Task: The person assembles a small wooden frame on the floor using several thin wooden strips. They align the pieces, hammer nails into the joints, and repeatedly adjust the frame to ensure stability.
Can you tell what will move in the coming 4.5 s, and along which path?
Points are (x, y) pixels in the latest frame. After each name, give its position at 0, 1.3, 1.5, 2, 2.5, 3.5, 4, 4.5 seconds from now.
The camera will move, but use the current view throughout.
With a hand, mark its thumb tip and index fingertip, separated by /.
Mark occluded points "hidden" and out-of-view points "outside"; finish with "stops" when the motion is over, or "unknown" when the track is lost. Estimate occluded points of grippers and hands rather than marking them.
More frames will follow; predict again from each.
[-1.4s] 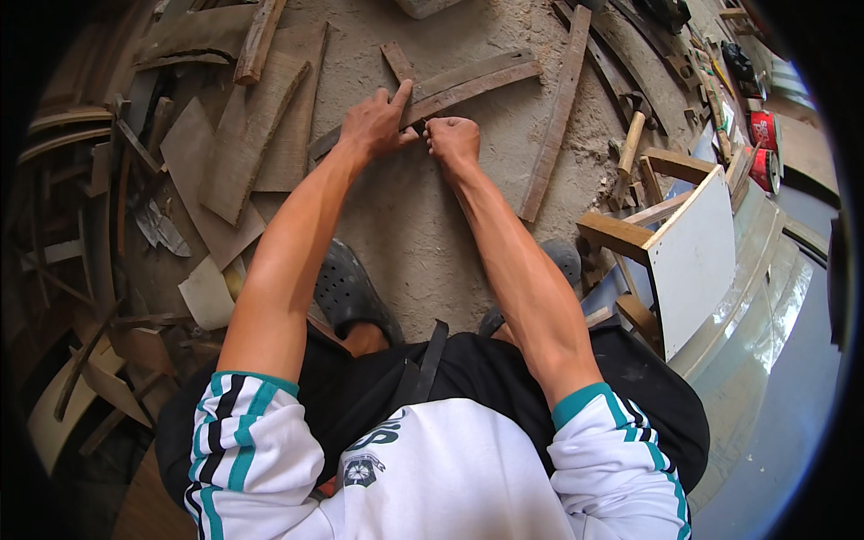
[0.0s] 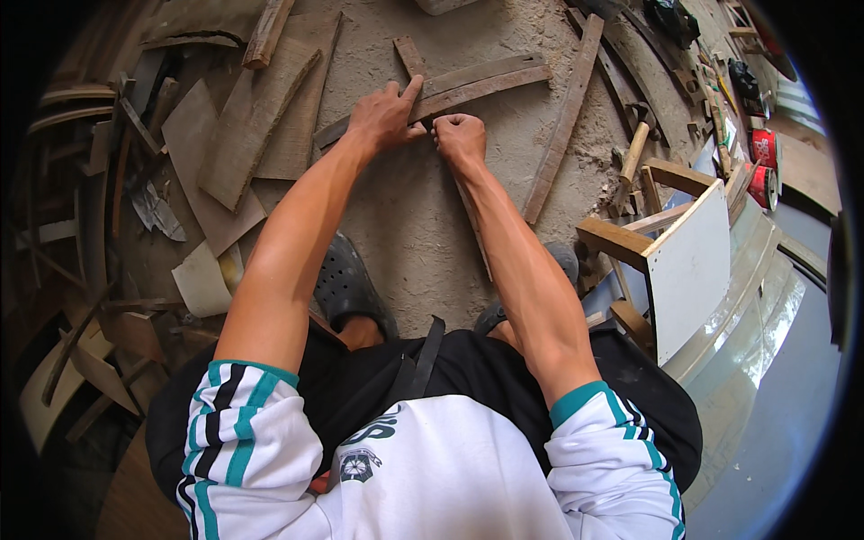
cross-shaped frame of two joined wooden strips: (428, 89) (428, 89) (428, 89) (428, 89) (428, 89) (424, 97) (295, 58) (295, 33)
reddish-brown wooden strip: (445, 100) (446, 99) (445, 97) (444, 99) (446, 97) (485, 105) (570, 130) (564, 118)
left hand: (418, 128)/(418, 76) (418, 129)/(416, 77) (419, 129)/(414, 78) (411, 127)/(409, 79) (407, 130)/(403, 82) (414, 104)/(381, 110) (292, 68)/(264, 82) (309, 51)/(307, 85)
right hand: (438, 119)/(437, 127) (435, 122)/(434, 128) (435, 104)/(433, 108) (550, 117)/(548, 115) (578, 150)/(577, 152) (496, 97)/(497, 107) (549, 115)/(580, 134) (544, 138)/(571, 140)

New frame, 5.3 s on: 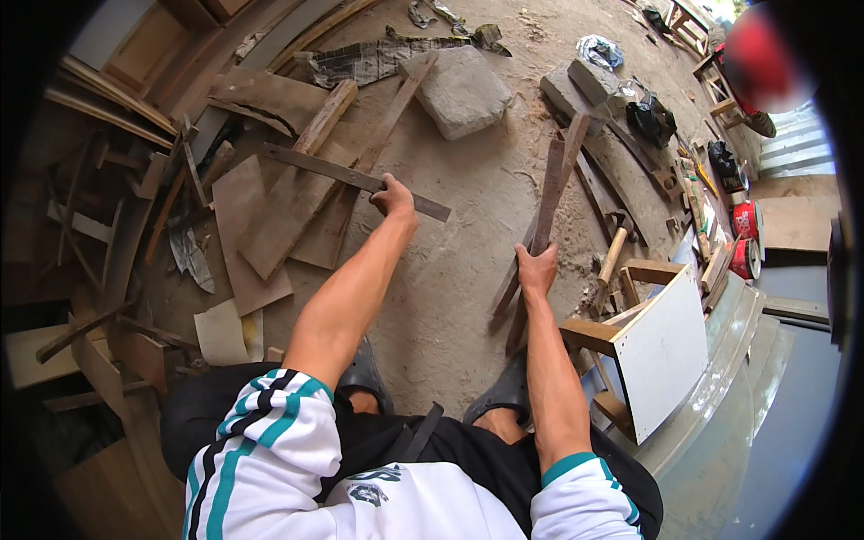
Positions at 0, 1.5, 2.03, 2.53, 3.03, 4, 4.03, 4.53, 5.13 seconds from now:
cross-shaped frame of two joined wooden strips: (360, 175) (336, 195) (386, 188) (399, 176) stops
reddish-brown wooden strip: (543, 236) (521, 213) (549, 195) (477, 214) (475, 183) (498, 222) (498, 223) (486, 233) (491, 230)
long brown wooden strip: (548, 223) (514, 181) (534, 164) (450, 164) (430, 189) (432, 181) (432, 182) (443, 181) (428, 176)
left hand: (386, 172)/(383, 194) (331, 219)/(315, 211) (377, 210)/(370, 192) (387, 179)/(380, 167) (415, 166)/(433, 179) (422, 174)/(435, 180) (423, 174)/(437, 181) (436, 181)/(450, 187) (426, 177)/(444, 182)
right hand: (520, 245)/(543, 244) (504, 227)/(525, 221) (530, 215)/(552, 210) (474, 244)/(495, 230) (451, 196)/(465, 196) (513, 223)/(504, 194) (512, 224)/(503, 194) (492, 224)/(479, 218) (502, 219)/(504, 211)

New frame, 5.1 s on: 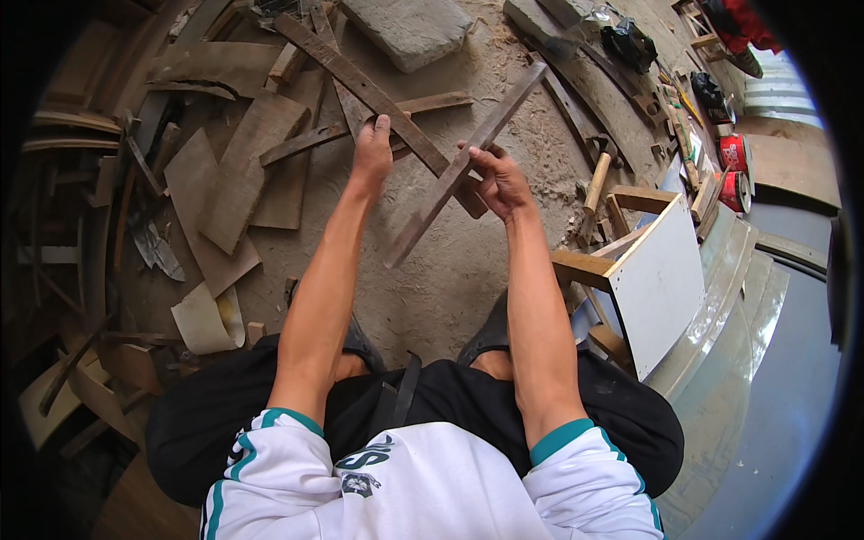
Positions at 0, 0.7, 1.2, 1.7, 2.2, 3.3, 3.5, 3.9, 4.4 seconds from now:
reddish-brown wooden strip: (463, 162) (465, 154) (462, 150) (464, 150) (466, 150) (461, 147) (456, 137) (473, 138) (473, 147)
long brown wooden strip: (386, 112) (390, 103) (399, 100) (402, 97) (403, 95) (417, 120) (423, 117) (427, 102) (432, 102)
left hand: (385, 114)/(406, 116) (387, 109)/(408, 111) (395, 105)/(415, 106) (401, 105)/(420, 107) (403, 105)/(418, 104) (449, 160)/(415, 129) (449, 145)/(419, 129) (467, 148)/(431, 107) (462, 134)/(430, 108)
right hand: (474, 149)/(476, 141) (483, 144)/(478, 138) (478, 145)/(472, 138) (475, 145)/(470, 141) (480, 144)/(473, 138) (486, 131)/(471, 147) (484, 141)/(474, 148) (474, 132)/(473, 143) (476, 138)/(473, 147)

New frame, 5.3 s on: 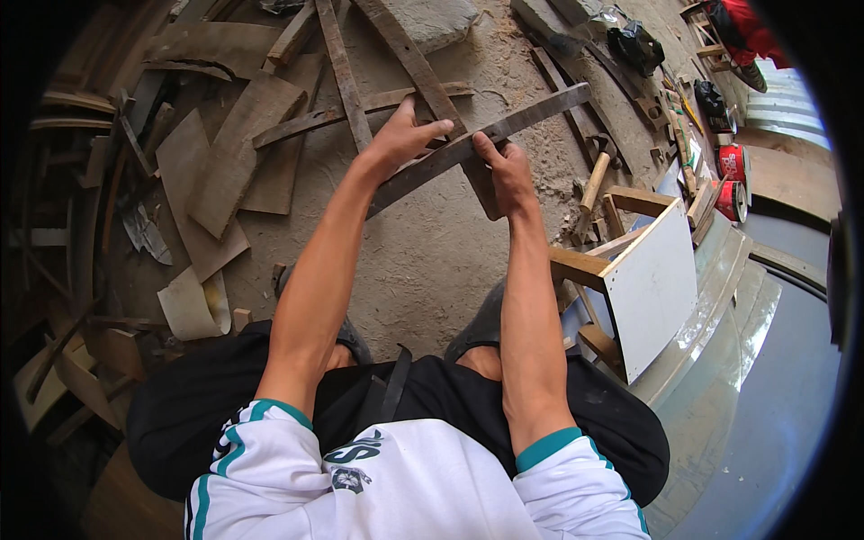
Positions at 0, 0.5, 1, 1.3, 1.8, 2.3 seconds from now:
reddish-brown wooden strip: (471, 144) (468, 149) (475, 146) (493, 144) (430, 146) (511, 148)
long brown wooden strip: (432, 90) (425, 90) (435, 85) (463, 84) (382, 98) (487, 79)
left hand: (450, 122)/(432, 104) (423, 110)/(423, 114) (354, 87)/(361, 97) (324, 105)/(326, 123) (294, 127)/(300, 140) (366, 94)/(368, 119)
right hand: (477, 135)/(471, 145) (473, 137)/(469, 148) (481, 136)/(478, 142) (499, 136)/(496, 146) (435, 136)/(434, 145) (519, 139)/(516, 151)

